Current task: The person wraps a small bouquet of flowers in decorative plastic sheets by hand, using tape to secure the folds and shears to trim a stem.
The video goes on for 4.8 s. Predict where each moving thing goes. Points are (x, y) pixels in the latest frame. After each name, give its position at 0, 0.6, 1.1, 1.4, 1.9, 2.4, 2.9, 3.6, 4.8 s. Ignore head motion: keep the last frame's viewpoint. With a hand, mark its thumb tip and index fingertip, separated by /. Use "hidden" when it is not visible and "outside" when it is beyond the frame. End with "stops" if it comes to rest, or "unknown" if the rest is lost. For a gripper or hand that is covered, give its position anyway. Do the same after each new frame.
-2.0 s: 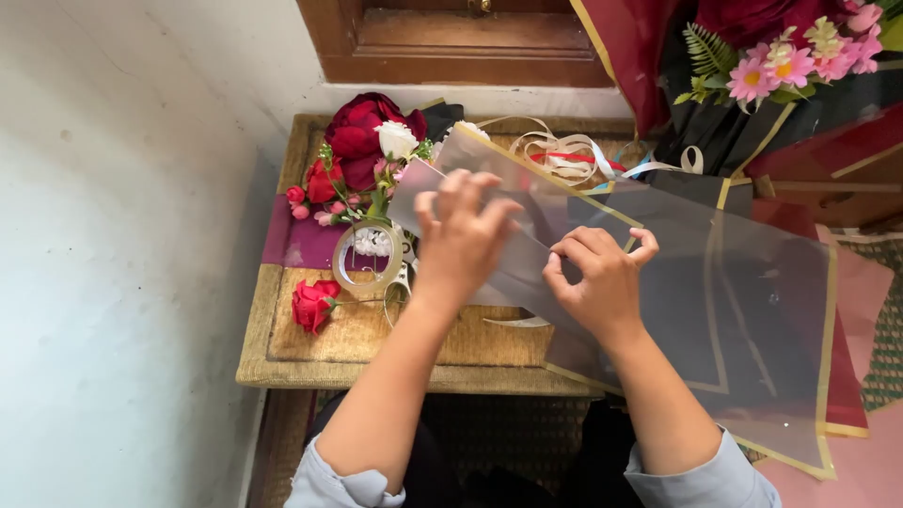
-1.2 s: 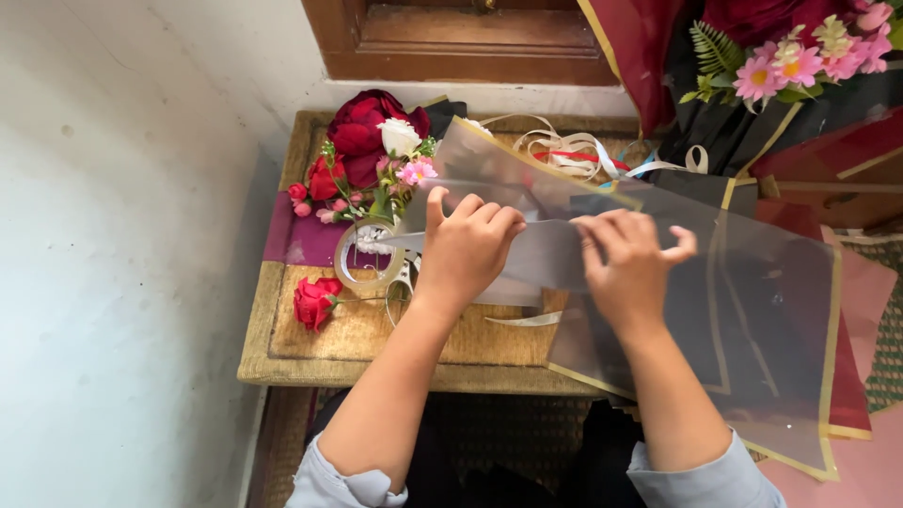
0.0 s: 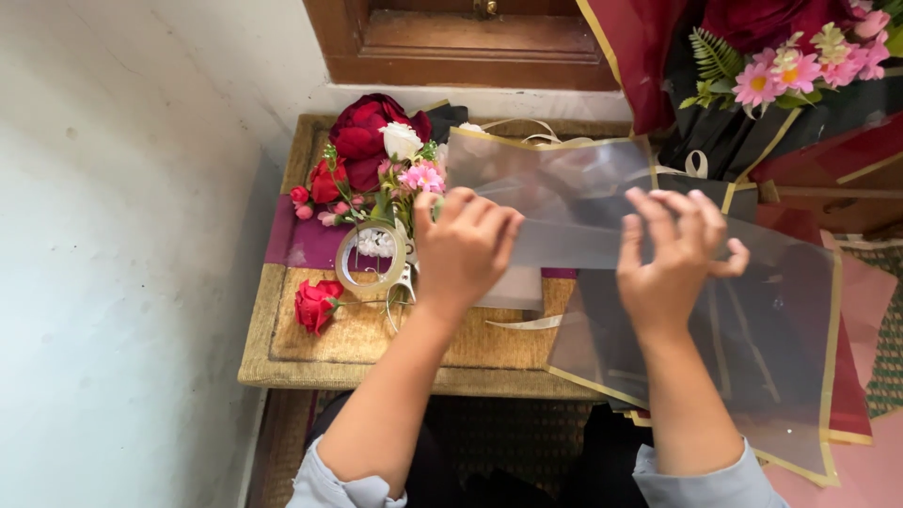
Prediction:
translucent gold-edged wrapping sheet: (553, 214) (562, 214) (564, 216) (565, 218) (568, 221) (570, 224) (572, 227) stops
left hand: (520, 218)/(510, 219) (550, 240)/(543, 243) (537, 231)/(531, 234) (515, 216)/(507, 219) (540, 246)/(532, 247) (544, 262)/(534, 257) (533, 247)/(524, 247) (539, 256)/(530, 251) (541, 260)/(517, 269)
right hand: (635, 218)/(632, 196) (561, 246)/(561, 247) (562, 245)/(559, 247) (568, 247)/(565, 247) (566, 246)/(562, 233) (552, 253)/(551, 252) (554, 260)/(552, 260) stops

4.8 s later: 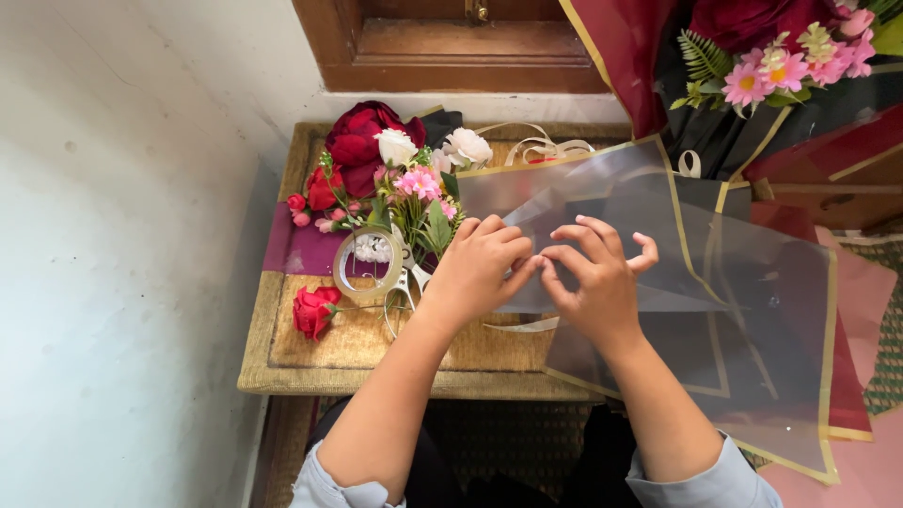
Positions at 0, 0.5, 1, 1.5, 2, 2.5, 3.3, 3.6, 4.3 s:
translucent gold-edged wrapping sheet: (569, 233) (569, 235) (562, 235) (565, 240) (564, 238) (566, 242) (566, 242) (566, 243) (569, 255)
left hand: (534, 262)/(510, 270) (535, 260)/(524, 255) (502, 240)/(493, 234) (534, 257)/(531, 248) (518, 234)/(507, 239) (533, 245)/(525, 246) (501, 211)/(493, 218) (513, 216)/(493, 225) (510, 204)/(500, 245)
right hand: (549, 261)/(547, 260) (551, 259)/(549, 260) (557, 255)/(554, 257) (557, 258)/(553, 258) (557, 256)/(553, 255) (559, 245)/(551, 245) (570, 239)/(563, 240) (577, 237)/(574, 243) (580, 238)/(577, 247)

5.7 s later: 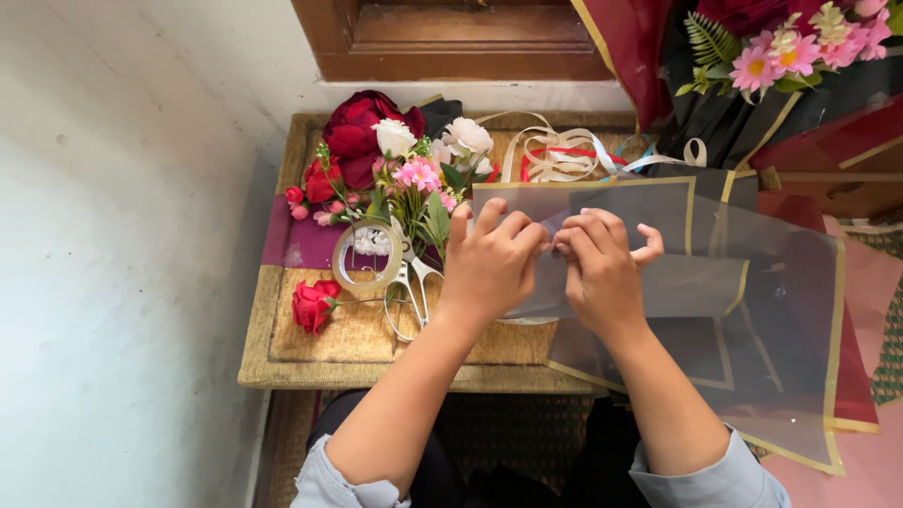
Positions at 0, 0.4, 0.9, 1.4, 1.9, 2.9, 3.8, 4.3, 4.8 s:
left hand: (541, 242)/(534, 243) (542, 245)/(536, 246) (548, 247)/(539, 256) (525, 222)/(521, 236) (518, 214)/(517, 231) (555, 244)/(546, 246) (545, 241)/(547, 217) (542, 244)/(522, 244) (547, 235)/(526, 256)
right hand: (562, 238)/(560, 245) (567, 237)/(565, 253) (567, 234)/(569, 250) (579, 228)/(579, 244) (588, 228)/(586, 249) (578, 236)/(581, 250) (571, 237)/(573, 239) stops

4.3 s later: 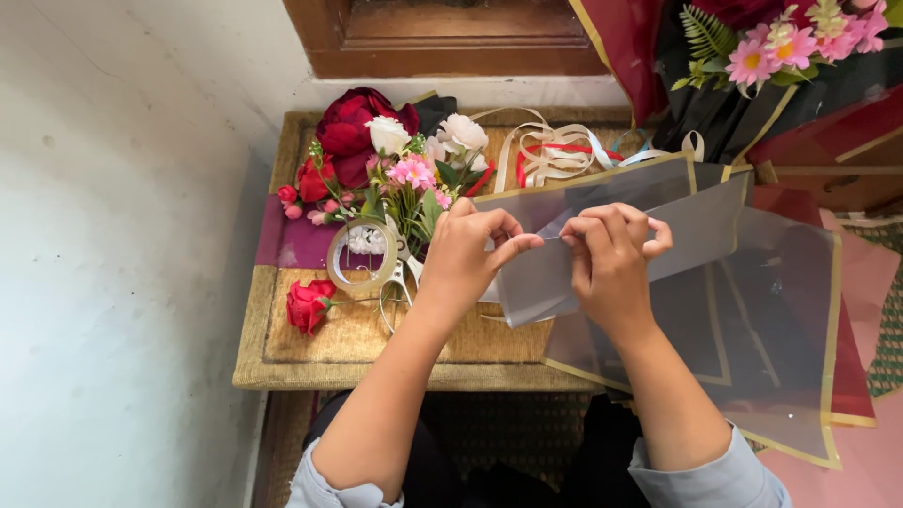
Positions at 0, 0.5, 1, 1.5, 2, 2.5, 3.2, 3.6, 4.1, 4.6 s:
translucent gold-edged wrapping sheet: (586, 234) (580, 240) (580, 233) (564, 230) (550, 217) (519, 186) (518, 186) (521, 192) (530, 189) (498, 191)
left hand: (537, 240)/(517, 239) (541, 231)/(521, 252) (552, 241)/(521, 248) (510, 255)/(508, 235) (490, 235)/(508, 253) (527, 284)/(538, 275) (541, 299)/(541, 273) (474, 245)/(436, 211) (489, 247)/(473, 198) (435, 244)/(427, 182)
right hand: (568, 231)/(569, 234) (566, 231)/(569, 234) (552, 247)/(554, 244) (626, 222)/(624, 218) (678, 271)/(664, 263) (654, 225)/(627, 230) (574, 238)/(584, 207) (568, 248)/(577, 204) (584, 245)/(596, 196) (587, 240)/(568, 227)

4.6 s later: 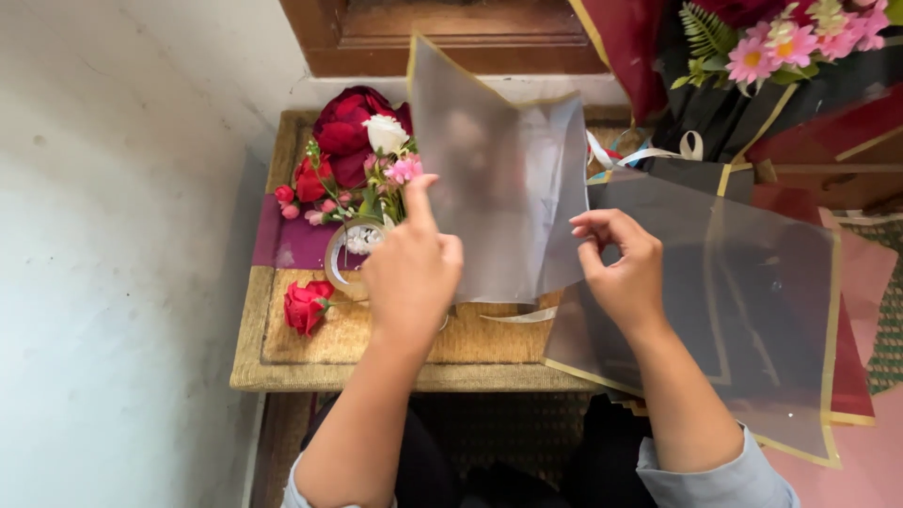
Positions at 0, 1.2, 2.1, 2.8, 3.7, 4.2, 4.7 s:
left hand: (437, 244)/(429, 182) (495, 257)/(501, 208) (495, 237)/(495, 227) (502, 237)/(491, 229) (513, 279)/(507, 216) (515, 283)/(506, 224) (516, 278)/(502, 225)
right hand: (589, 240)/(571, 226) (514, 266)/(514, 230) (515, 268)/(512, 246) (531, 261)/(525, 243) (546, 260)/(524, 242) (537, 261)/(527, 247) (531, 264)/(521, 252)

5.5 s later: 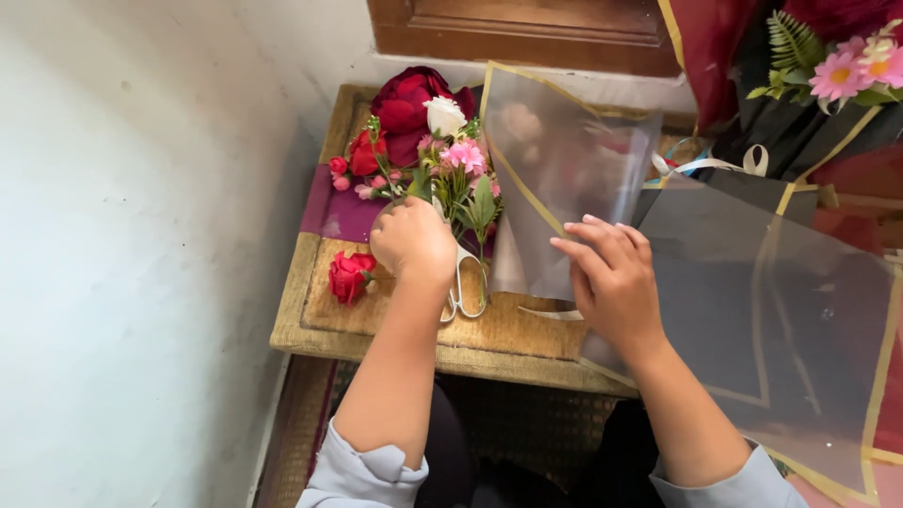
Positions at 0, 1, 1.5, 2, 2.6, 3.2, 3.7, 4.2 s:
translucent gold-edged wrapping sheet: (562, 190) (579, 179) stops
roll of clear tape: (402, 229) (633, 198) (638, 201) (611, 204) (608, 216) (600, 211) (620, 218) (630, 233)
left hand: (448, 229)/(410, 215) (607, 251)/(623, 239) (598, 233)/(599, 243) (608, 255)/(610, 234) (631, 278)/(624, 230) (626, 272)/(622, 223) (638, 276)/(646, 225) (641, 285)/(658, 226)
right hand: (576, 256)/(553, 244) (650, 256)/(707, 193) (655, 242)/(709, 186) (645, 243)/(667, 208) (644, 249)/(652, 234) (631, 250)/(637, 252) (685, 239)/(674, 246) (680, 242)/(670, 253)

